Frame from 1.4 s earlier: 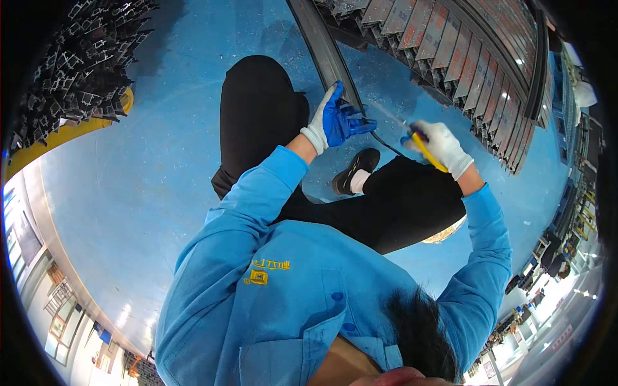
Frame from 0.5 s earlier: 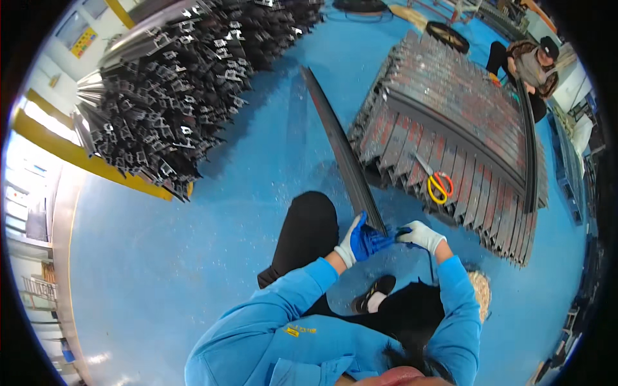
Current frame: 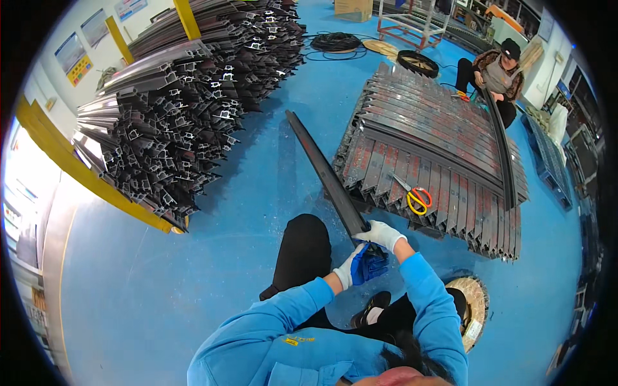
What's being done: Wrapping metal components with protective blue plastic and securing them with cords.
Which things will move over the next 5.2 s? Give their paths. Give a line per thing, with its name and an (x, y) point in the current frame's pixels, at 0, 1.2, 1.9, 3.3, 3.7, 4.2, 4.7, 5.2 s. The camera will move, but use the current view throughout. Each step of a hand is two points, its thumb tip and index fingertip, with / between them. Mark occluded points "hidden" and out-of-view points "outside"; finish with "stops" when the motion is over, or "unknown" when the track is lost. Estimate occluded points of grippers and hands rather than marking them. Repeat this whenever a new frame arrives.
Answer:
long dark metal profile: (326, 176) (339, 177) (300, 117) (107, 109) hidden hidden hidden hidden
long dark metal profile with printed film: (435, 151) (435, 151) (435, 151) (435, 151) (435, 151) (435, 151) (435, 151) (422, 158)
long dark metal profile with printed film: (436, 142) (436, 142) (436, 142) (436, 142) (436, 142) (436, 142) (436, 142) (427, 151)
black rubber cord: hidden hidden hidden (405, 279) (422, 266) (425, 212) stops
left hand: (370, 244)/(385, 250) (363, 234)/(359, 223) (355, 199)/(314, 165) (98, 142)/(94, 144) (89, 118)/(84, 116) (389, 219)/(391, 201) (420, 227)/(418, 227) (349, 112)/(342, 113)
right hand: (357, 235)/(371, 236) (382, 268)/(385, 264) (427, 243)/(431, 230) (407, 237)/(406, 234) (424, 229)/(432, 213) (428, 201)/(426, 190) (422, 216)/(421, 212) (424, 215)/(420, 214)

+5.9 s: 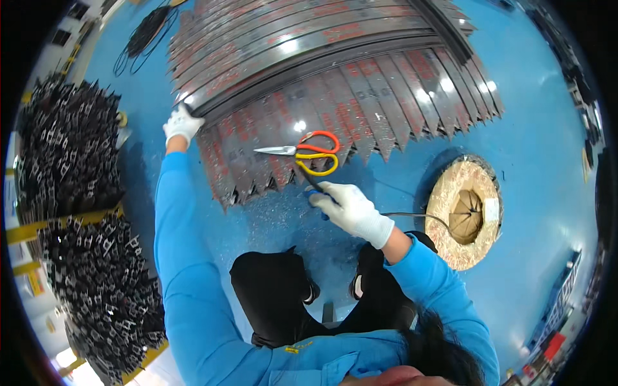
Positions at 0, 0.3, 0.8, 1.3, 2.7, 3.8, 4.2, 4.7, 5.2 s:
long dark metal profile with printed film: (304, 70) (311, 85) (319, 90) (308, 87) (317, 127) (237, 178) (218, 141) (273, 102) (235, 133)
long dark metal profile with printed film: (301, 61) (306, 65) (313, 68) (302, 64) (312, 58) stops
black rubber cord: (315, 184) (314, 185) (310, 185) (322, 160) (440, 226) hidden hidden hidden hidden
left hand: (199, 120)/(182, 108) (208, 151)/(188, 128) (217, 162)/(201, 131) (207, 161)/(193, 133) (186, 247)/(173, 236) (221, 313)/(209, 309) (208, 262)/(195, 260) (286, 214)/(262, 203) (311, 244)/(283, 241)
right hand: (317, 201)/(319, 198) (318, 200)/(320, 199) (316, 201)/(316, 195) (321, 172)/(326, 167) (365, 118)/(374, 104) (245, 201)/(248, 205) (263, 196)/(265, 200) (285, 187)/(286, 182) (296, 206)/(292, 196)

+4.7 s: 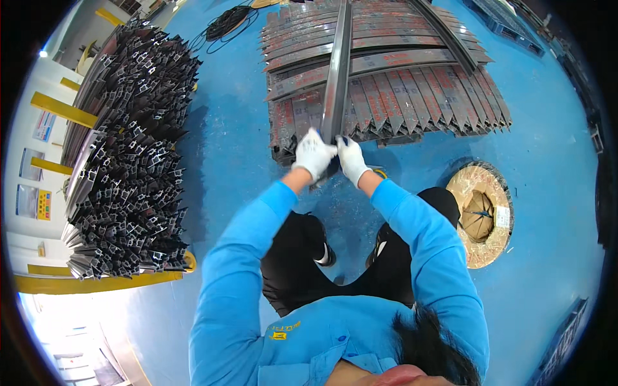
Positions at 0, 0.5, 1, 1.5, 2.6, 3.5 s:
long dark metal profile with printed film: (337, 82) (304, 99) (291, 113) (302, 119) (359, 129) (352, 128)
left hand: (334, 148)/(317, 139) (345, 185)/(324, 173) (343, 187)/(313, 175) (350, 189)/(320, 173) (382, 163)/(395, 163) (369, 152)/(380, 153)
right hand: (335, 136)/(335, 138) (337, 162)/(335, 157) (329, 162)/(329, 154) (340, 172)/(337, 168) (436, 208)/(432, 202) (414, 191)/(410, 188)

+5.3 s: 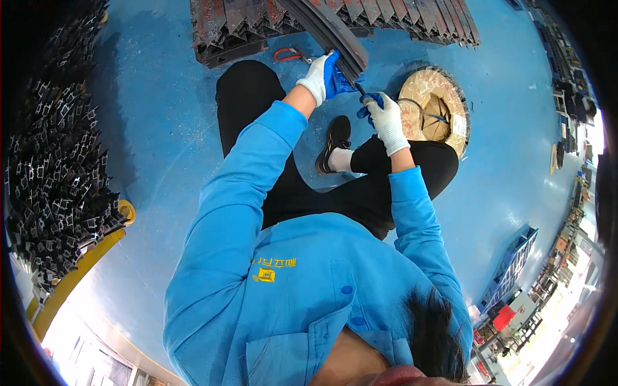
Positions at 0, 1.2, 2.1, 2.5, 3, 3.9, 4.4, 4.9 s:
left hand: (335, 49)/(349, 54) (328, 38)/(351, 46) (320, 35)/(353, 43) (321, 35)/(354, 43) (349, 43)/(354, 46) (350, 47)/(352, 51) (348, 50)/(353, 57) (350, 52)/(353, 56)
right hand: (369, 103)/(369, 101) (366, 92)/(360, 97) (372, 99)/(366, 99) (369, 93)/(364, 91) (368, 97)/(363, 99) (364, 94)/(359, 95) (366, 98)/(362, 102) (362, 89)/(360, 88)

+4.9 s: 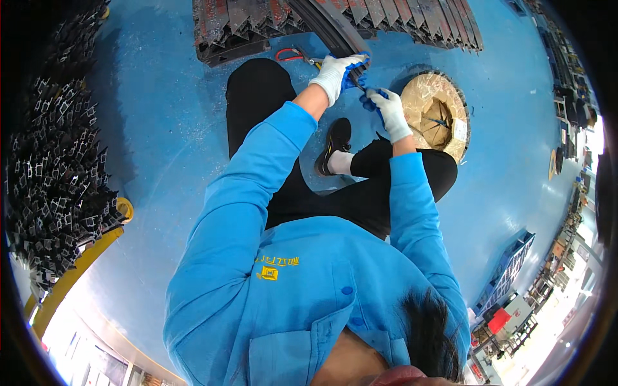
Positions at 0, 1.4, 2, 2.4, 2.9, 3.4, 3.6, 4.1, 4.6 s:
long dark metal profile with printed film: (321, 19) (273, 3) (326, 19) (332, 27) (324, 21) (322, 16) (321, 14) (320, 12) (313, 10)
black rubber cord: (363, 89) (471, 99) (370, 96) (369, 96) (365, 100) (365, 92) (364, 91) (368, 97) (363, 94)
left hand: (354, 56)/(357, 60) (331, 52)/(332, 50) (341, 35)/(355, 45) (350, 38)/(362, 48) (344, 39)/(358, 48) (341, 39)/(356, 47) stops
right hand: (365, 94)/(363, 92) (581, 144)/(581, 142) (390, 93)/(387, 87) (378, 103)/(370, 105) (374, 101)/(366, 103) (370, 98)/(363, 101) (369, 100)/(363, 102) (378, 105)/(371, 106) (372, 104)/(365, 103)

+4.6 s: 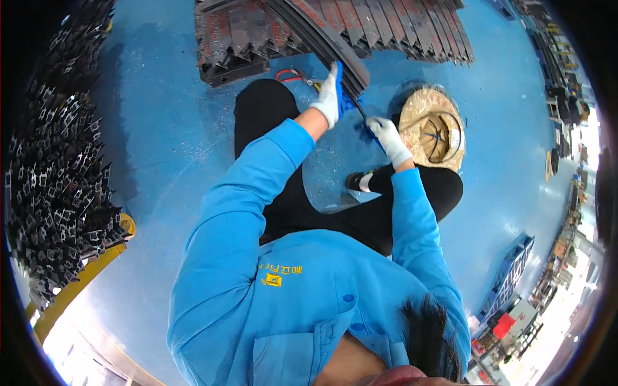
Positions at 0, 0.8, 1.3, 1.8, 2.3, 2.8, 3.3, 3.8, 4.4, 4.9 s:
long dark metal profile with printed film: (314, 32) (320, 31) (320, 31) (315, 25) (302, 12) (297, 7) (295, 5) outside stops
right hand: (371, 123)/(364, 122) (378, 135)/(374, 136) (373, 128)/(368, 130) (362, 105)/(356, 108) (369, 109)/(363, 110) (368, 109)/(363, 108) (364, 107)/(359, 111) (365, 108)/(359, 107) (370, 119)/(365, 121) (366, 106)/(361, 107)

